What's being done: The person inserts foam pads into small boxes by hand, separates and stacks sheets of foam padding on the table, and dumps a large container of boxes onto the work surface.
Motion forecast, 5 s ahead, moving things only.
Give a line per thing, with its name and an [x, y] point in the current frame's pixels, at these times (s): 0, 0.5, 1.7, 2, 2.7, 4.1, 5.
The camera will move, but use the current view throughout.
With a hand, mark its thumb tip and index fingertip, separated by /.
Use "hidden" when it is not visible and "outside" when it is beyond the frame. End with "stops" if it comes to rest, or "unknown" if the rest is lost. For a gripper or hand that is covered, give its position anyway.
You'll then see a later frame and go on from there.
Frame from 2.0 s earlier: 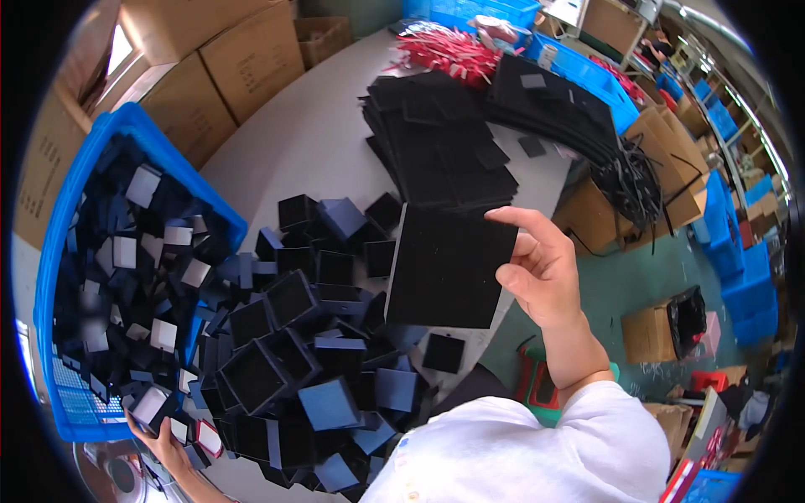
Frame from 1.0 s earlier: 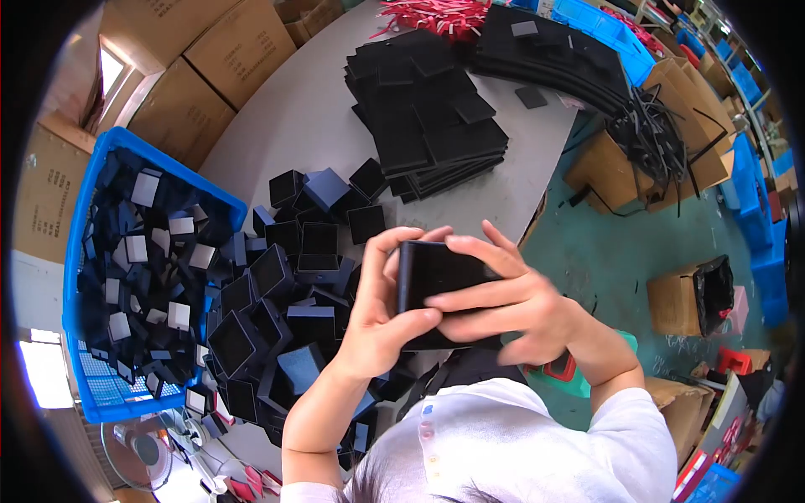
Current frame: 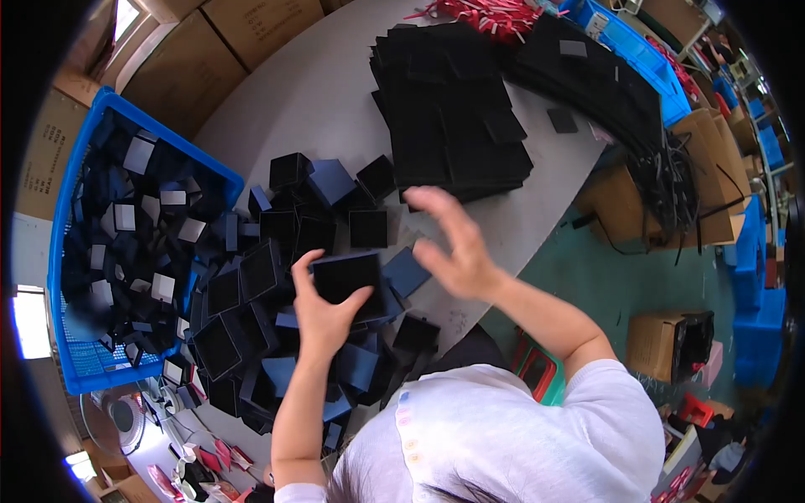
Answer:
small navy box: [350, 288] [330, 224] stops
long black foam trim strip: [392, 132] [392, 132] [391, 120] [355, 115] [383, 93] [256, 179] [112, 402]
left hand: [364, 290]/[318, 249] [393, 162]/[382, 157] [399, 120]/[392, 130] [351, 119]/[360, 127] [398, 82]/[381, 78] [234, 145]/[243, 139] [70, 379]/[89, 398]
right hand: [432, 241]/[426, 194] [437, 125]/[436, 98] [410, 94]/[411, 64] [411, 97]/[410, 68] [388, 67]/[392, 48] [405, 146]/[386, 135] [384, 225]/[363, 183]

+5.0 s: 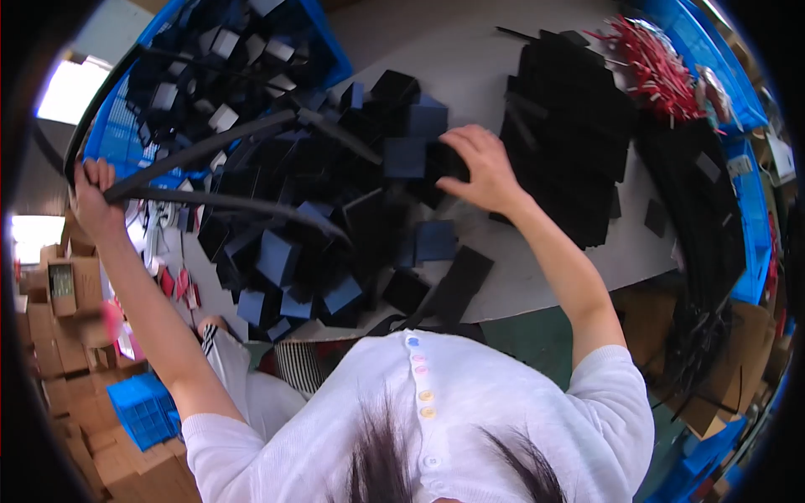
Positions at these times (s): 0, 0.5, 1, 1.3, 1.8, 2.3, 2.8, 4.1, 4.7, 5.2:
long black foam trim strip: [111, 191] [78, 243] [51, 284] [117, 238] outside [706, 437] [714, 416] hidden hidden hidden
black square foam pad: hidden hidden hidden hidden hidden hidden [638, 420] [616, 395] hidden hidden
bunch of black foam pads: hidden hidden hidden hidden hidden hidden hidden hidden [738, 256] [742, 229]
left hand: [85, 156]/[92, 179] [54, 227]/[61, 242] unknown
right hand: [446, 188]/[452, 140] [404, 208]/[408, 197] [486, 158]/[542, 119] unknown

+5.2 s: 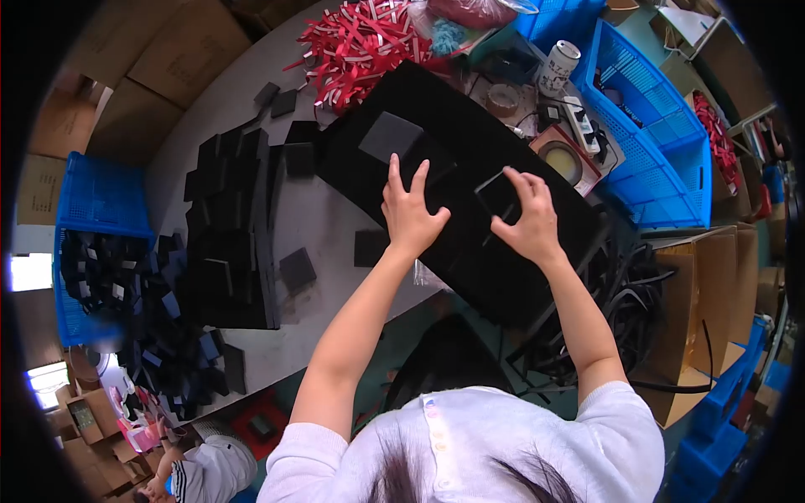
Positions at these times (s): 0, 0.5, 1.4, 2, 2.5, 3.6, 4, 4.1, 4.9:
bunch of dark foam pads: [402, 147] [288, 199] hidden hidden hidden hidden hidden hidden hidden
bunch of black foam pads: [502, 196] [453, 116] hidden hidden hidden hidden hidden hidden hidden
black square foam pad: [297, 270] [297, 270] [297, 270] [297, 270] [297, 270] [293, 262] [292, 261] [295, 261] [290, 299]
left hand: [442, 209]/[427, 160] [296, 224]/[273, 189] [174, 318]/[159, 310] [275, 350]/[271, 338] [340, 283]/[331, 257] [318, 263]/[291, 243] [312, 262]/[289, 241] [315, 266]/[291, 238] [291, 292]/[276, 273]
right hand: [503, 216]/[513, 166] [448, 100]/[444, 76] [158, 304]/[156, 280] [342, 374]/[344, 366] [366, 284]/[371, 265] [361, 281]/[365, 256] [358, 283]/[358, 259] [362, 282]/[362, 257] [354, 276]/[366, 255]

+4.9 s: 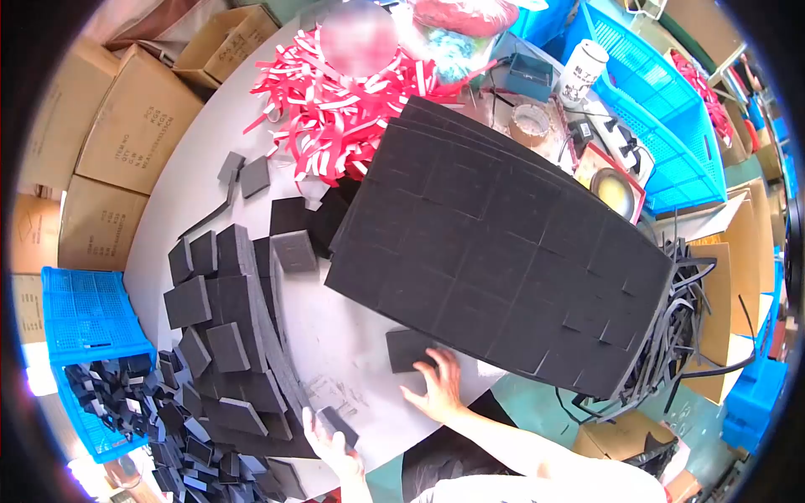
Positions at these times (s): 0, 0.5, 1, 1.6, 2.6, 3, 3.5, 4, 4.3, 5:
black square foam pad: [337, 429] [288, 489] outside outside outside outside hidden outside outside outside
black square foam pad: [410, 350] [382, 355] [303, 441] outside outside outside outside outside outside outside
left hand: [341, 434]/[313, 411] outside/[260, 476] outside outside/[186, 502] outside unknown
right hand: [405, 389]/[414, 364] [384, 367]/[385, 338] [390, 374]/[388, 348] outside outside unknown

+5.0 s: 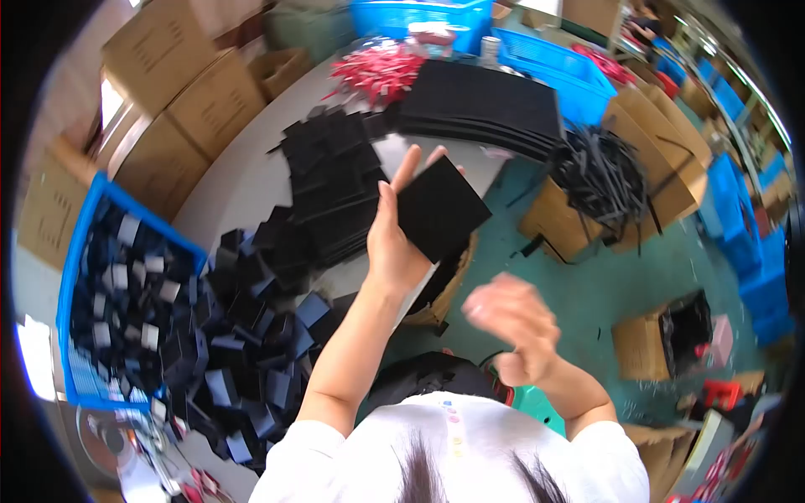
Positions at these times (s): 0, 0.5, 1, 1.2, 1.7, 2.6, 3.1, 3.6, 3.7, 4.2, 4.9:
black square foam pad: [439, 209] [231, 325] [204, 312] [194, 293] [227, 239] [235, 270] hidden hidden hidden hidden hidden
black square foam pad: [441, 211] [233, 325] [204, 313] [195, 294] [227, 241] [235, 271] hidden hidden hidden hidden hidden
thick black foam pad: hidden hidden hidden hidden hidden hidden [252, 242] [247, 288] [257, 259] [258, 293] [274, 341]
small navy box: hidden hidden hidden hidden [165, 289] [147, 310] hidden hidden hidden hidden hidden
left hand: [383, 182]/[421, 149] [200, 330]/[209, 299] [132, 341]/[132, 328] [145, 314]/[142, 307] [162, 286]/[159, 279] [139, 303]/[141, 301] [154, 340]/[140, 319] [164, 262]/[176, 250] [174, 262]/[192, 253] [173, 329]/[167, 309] [194, 369]/[191, 362]
right hand: [487, 384]/[473, 323] [263, 282]/[262, 251] [202, 292]/[201, 288] [196, 286]/[192, 271] [225, 224]/[227, 216] [243, 275]/[221, 257] [207, 264]/[186, 212] [207, 315]/[178, 261] [222, 345]/[196, 276] [203, 339]/[175, 294] [196, 350]/[196, 331]

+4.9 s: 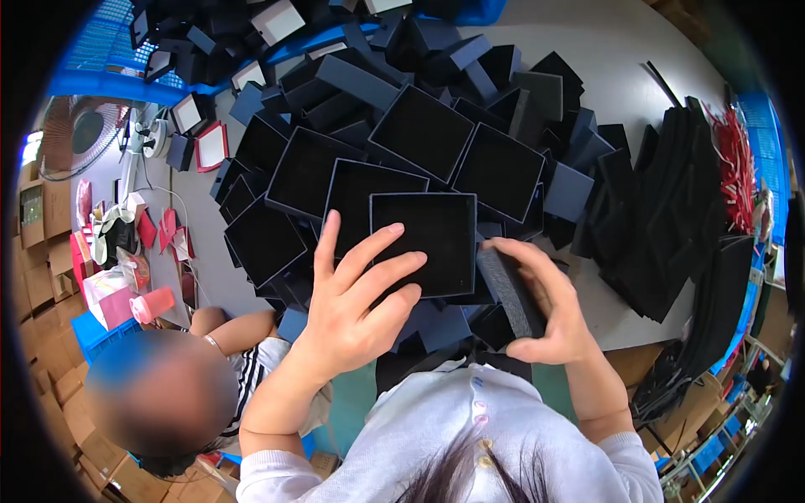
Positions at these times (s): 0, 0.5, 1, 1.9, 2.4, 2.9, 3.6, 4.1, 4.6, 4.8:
thick black foam pad: [511, 292] [506, 295] [520, 288] [580, 162] [496, 192] [494, 255] [437, 250] stops
small navy box: hidden hidden [317, 31] [332, 4] [542, 232] [512, 277] [436, 251] stops
small navy box: [278, 20] [278, 20] [278, 20] [278, 20] [278, 20] [278, 20] [278, 20] [303, 2] [536, 102] [474, 76]
thick black foam pad: hidden hidden hidden hidden hidden hidden [616, 174] [593, 97] [537, 106] [476, 76]
left hand: [408, 297]/[422, 287] [416, 297]/[434, 289] [400, 279]/[395, 269] [308, 41]/[321, 22] [570, 299]/[635, 187] [574, 274]/[583, 180] [274, 42]/[269, 48] [283, 20]/outside [473, 28]/[490, 13] [470, 52]/[452, 2]
right hand: [506, 352]/[500, 247] [539, 326]/[485, 248] [567, 312]/[504, 246] [596, 189]/[586, 127] [561, 290]/[578, 180] [586, 348]/[626, 277] [604, 180]/[630, 154] [579, 127]/[606, 77] [573, 169]/[583, 70] [642, 112]/[655, 90]

